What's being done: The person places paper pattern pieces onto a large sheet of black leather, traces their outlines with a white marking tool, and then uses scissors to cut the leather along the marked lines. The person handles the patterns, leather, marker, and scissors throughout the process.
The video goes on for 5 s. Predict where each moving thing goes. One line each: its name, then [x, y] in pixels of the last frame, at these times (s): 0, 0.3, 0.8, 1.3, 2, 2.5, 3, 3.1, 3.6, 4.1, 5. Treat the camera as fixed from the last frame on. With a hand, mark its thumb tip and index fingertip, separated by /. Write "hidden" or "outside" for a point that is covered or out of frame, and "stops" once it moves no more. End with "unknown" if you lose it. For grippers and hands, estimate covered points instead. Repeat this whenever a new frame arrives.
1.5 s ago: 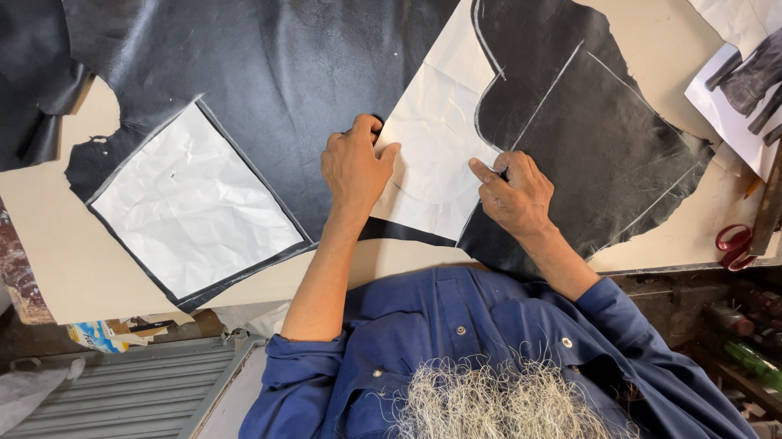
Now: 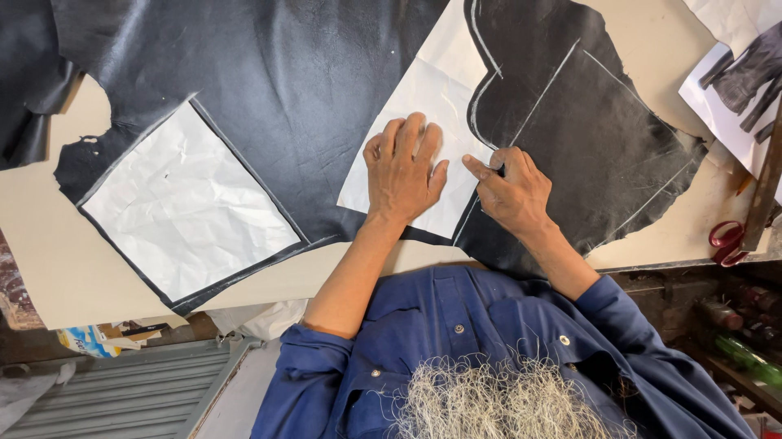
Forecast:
small pale tailor's chalk: [499, 168] [526, 87] hidden hidden hidden hidden hidden hidden hidden hidden [493, 200]
left hand: [444, 165]/[435, 129] [444, 170]/[434, 128] [446, 166]/[432, 119] [450, 167]/[432, 116] [449, 168]/[434, 128] [448, 167]/[434, 120] [450, 167]/[436, 122] [450, 166]/[437, 122] [450, 165]/[436, 119] [449, 166]/[436, 120] [463, 190]/[454, 132]
right hand: [493, 175]/[471, 156] [527, 95]/[524, 78] [423, 153]/[420, 120] [372, 174]/[355, 175] [389, 107]/[375, 105] [414, 57]/[409, 58] [441, 26]/[437, 25] [455, 4]/[450, 6] [455, 2]/[450, 3] outside [494, 210]/[492, 171]

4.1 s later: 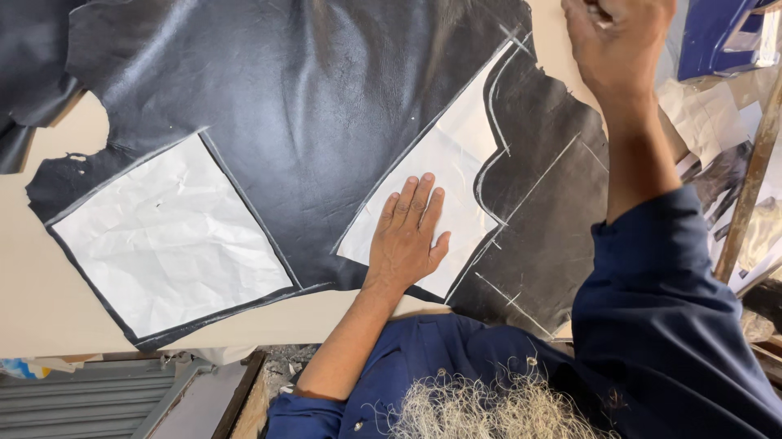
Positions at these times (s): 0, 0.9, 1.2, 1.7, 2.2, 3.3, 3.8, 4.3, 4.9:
square white paper pattern: [171, 241] [171, 241] [171, 241] [171, 241] [171, 241] [171, 241] [171, 241] [171, 241] outside
curved white paper pattern: [430, 189] [430, 189] [430, 189] [430, 189] [430, 213] [426, 210] [429, 201] stops
small pale tailor's chalk: hidden [483, 270] [490, 263] [483, 268] [482, 266] [481, 271] [408, 282] [384, 273] [357, 264]
left hand: [446, 234]/[439, 191] [455, 256]/[454, 204] [457, 258]/[455, 203] [448, 252]/[441, 200] [380, 242]/[348, 218] [370, 251]/[350, 222] [381, 230]/[387, 220] [398, 210]/[391, 194] [351, 77]/outside
right hand: [571, 26]/[577, 14] [483, 280]/[485, 243] [488, 271]/[492, 223] [481, 272]/[475, 226] [479, 271]/[471, 226] [480, 277]/[471, 232] [399, 287]/[398, 272] [353, 265]/[350, 261] [344, 263]/[340, 258]

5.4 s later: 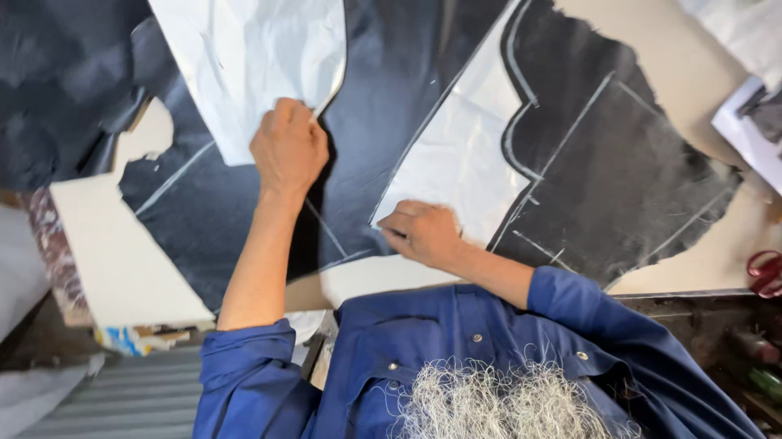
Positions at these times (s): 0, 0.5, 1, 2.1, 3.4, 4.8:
square white paper pattern: [254, 55] [273, 134] [279, 139] [279, 139] [279, 139] [287, 189]
small pale tailor's chalk: [379, 227] [384, 221] [388, 224] [444, 242] [496, 268] [569, 237]
yellow pencil: outside outside outside outside outside [637, 234]
left hand: [317, 121]/[313, 118] [389, 204]/[372, 133] [391, 203]/[374, 126] [396, 199]/[378, 121] [431, 241]/[438, 179] [325, 227]/[305, 208]
right hand: [385, 233]/[382, 227] [387, 232]/[382, 225] [392, 234]/[389, 226] [447, 252]/[443, 243] [507, 278]/[505, 269] [616, 259]/[620, 248]

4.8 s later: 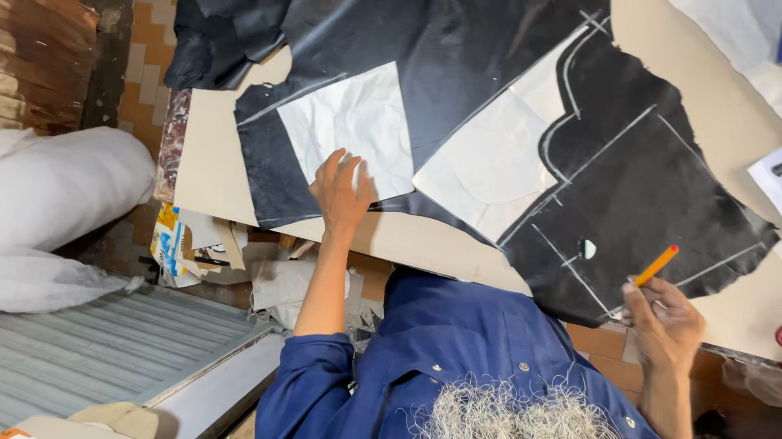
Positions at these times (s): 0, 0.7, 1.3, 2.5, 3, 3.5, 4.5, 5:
square white paper pattern: [352, 137] [349, 134] [349, 134] [339, 132] [349, 136] [351, 142] [369, 159] [201, 157]
curved white paper pattern: [501, 156] [501, 156] [501, 156] [501, 156] [501, 156] [501, 156] [389, 143] [184, 190]
yellow pencil: [654, 267] [381, 169] [381, 173] [508, 202] [504, 195] [513, 193] [345, 205] [317, 223]
left hand: [371, 172]/[361, 151] [357, 183]/[347, 142] [358, 184]/[347, 142] [403, 190]/[408, 166] [350, 173]/[351, 167] [319, 161]/[313, 151] [319, 148]/[336, 143] [213, 208]/[199, 201]
right hand: [627, 285]/[635, 279] [361, 167]/[361, 162] [360, 168]/[361, 161] [496, 169]/[492, 164] [490, 169]/[488, 167] [497, 162]/[497, 159] [333, 197]/[325, 185] [306, 235]/[297, 212]

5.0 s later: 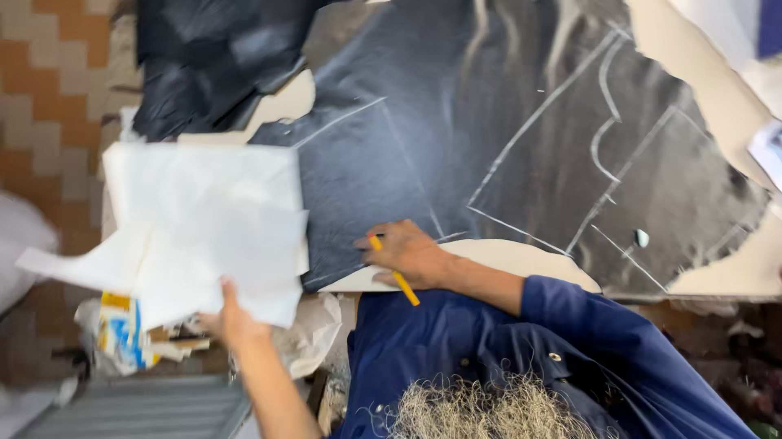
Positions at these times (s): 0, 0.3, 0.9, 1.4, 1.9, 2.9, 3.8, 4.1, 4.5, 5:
square white paper pattern: [202, 213] [163, 292] [325, 239] [98, 278] [140, 349] [264, 265] hidden hidden [304, 300] [304, 300]
curved white paper pattern: [195, 262] [164, 322] [277, 214] [144, 288] [98, 382] hidden hidden hidden [159, 175] [159, 175]
yellow pencil: [393, 270] [364, 291] [436, 222] [358, 275] [326, 278] [338, 255] [554, 216] [757, 243] outside [776, 183]
large cream cardboard sheet: [501, 256] [501, 256] [501, 256] [501, 256] [501, 256] [456, 252] [444, 262] stops
left hand: [237, 275]/[209, 270] [197, 324]/[180, 310] [327, 250]/[306, 226] [148, 317]/[142, 314] [143, 364]/[136, 354] [280, 245]/[247, 231] unknown
right hand: [380, 285]/[366, 261] [358, 295]/[340, 281] [405, 221]/[388, 202] [365, 297]/[337, 269] [321, 289]/[297, 270] [327, 263]/[308, 236] [558, 215]/[567, 199] [743, 242]/[736, 273] [781, 207]/outside outside

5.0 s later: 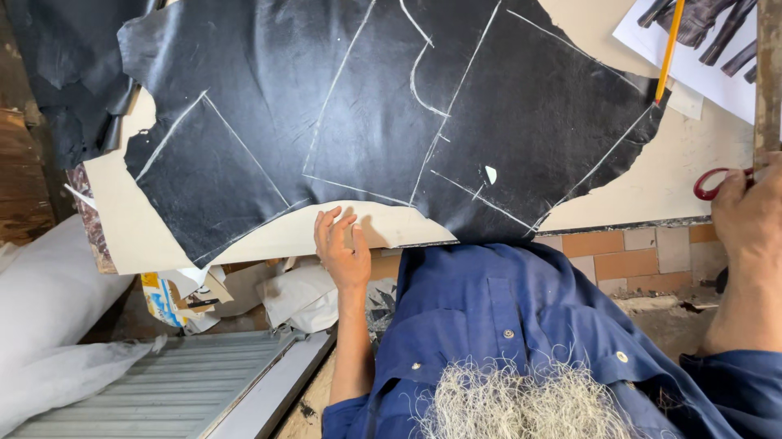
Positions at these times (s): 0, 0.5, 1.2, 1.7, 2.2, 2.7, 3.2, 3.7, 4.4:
small pale tailor's chalk: [490, 174] [490, 174] [490, 174] [490, 174] [490, 174] [490, 174] [490, 174] [490, 174] [505, 185]
red-handled scissors: [723, 184] [723, 184] outside [608, 200] [467, 228] [358, 250] [361, 256] [484, 296] [569, 313]
long brown ruler: [770, 73] outside [694, 110] stops
large chalk-marked black leather sheet: [293, 98] [293, 98] [293, 98] [293, 98] [293, 98] [305, 108] [318, 96] [307, 79] [307, 79]
left hand: [356, 224]/[353, 214] [360, 226]/[357, 216] [368, 222]/[367, 210] [349, 235]/[347, 225] [193, 238]/[166, 241] [177, 234]/[185, 230] [174, 233]/[191, 240] [222, 210]/[200, 199] [511, 183]/[519, 176]
right hand: [737, 163]/[760, 153] [757, 185]/[775, 173] [728, 182]/[761, 187] unknown

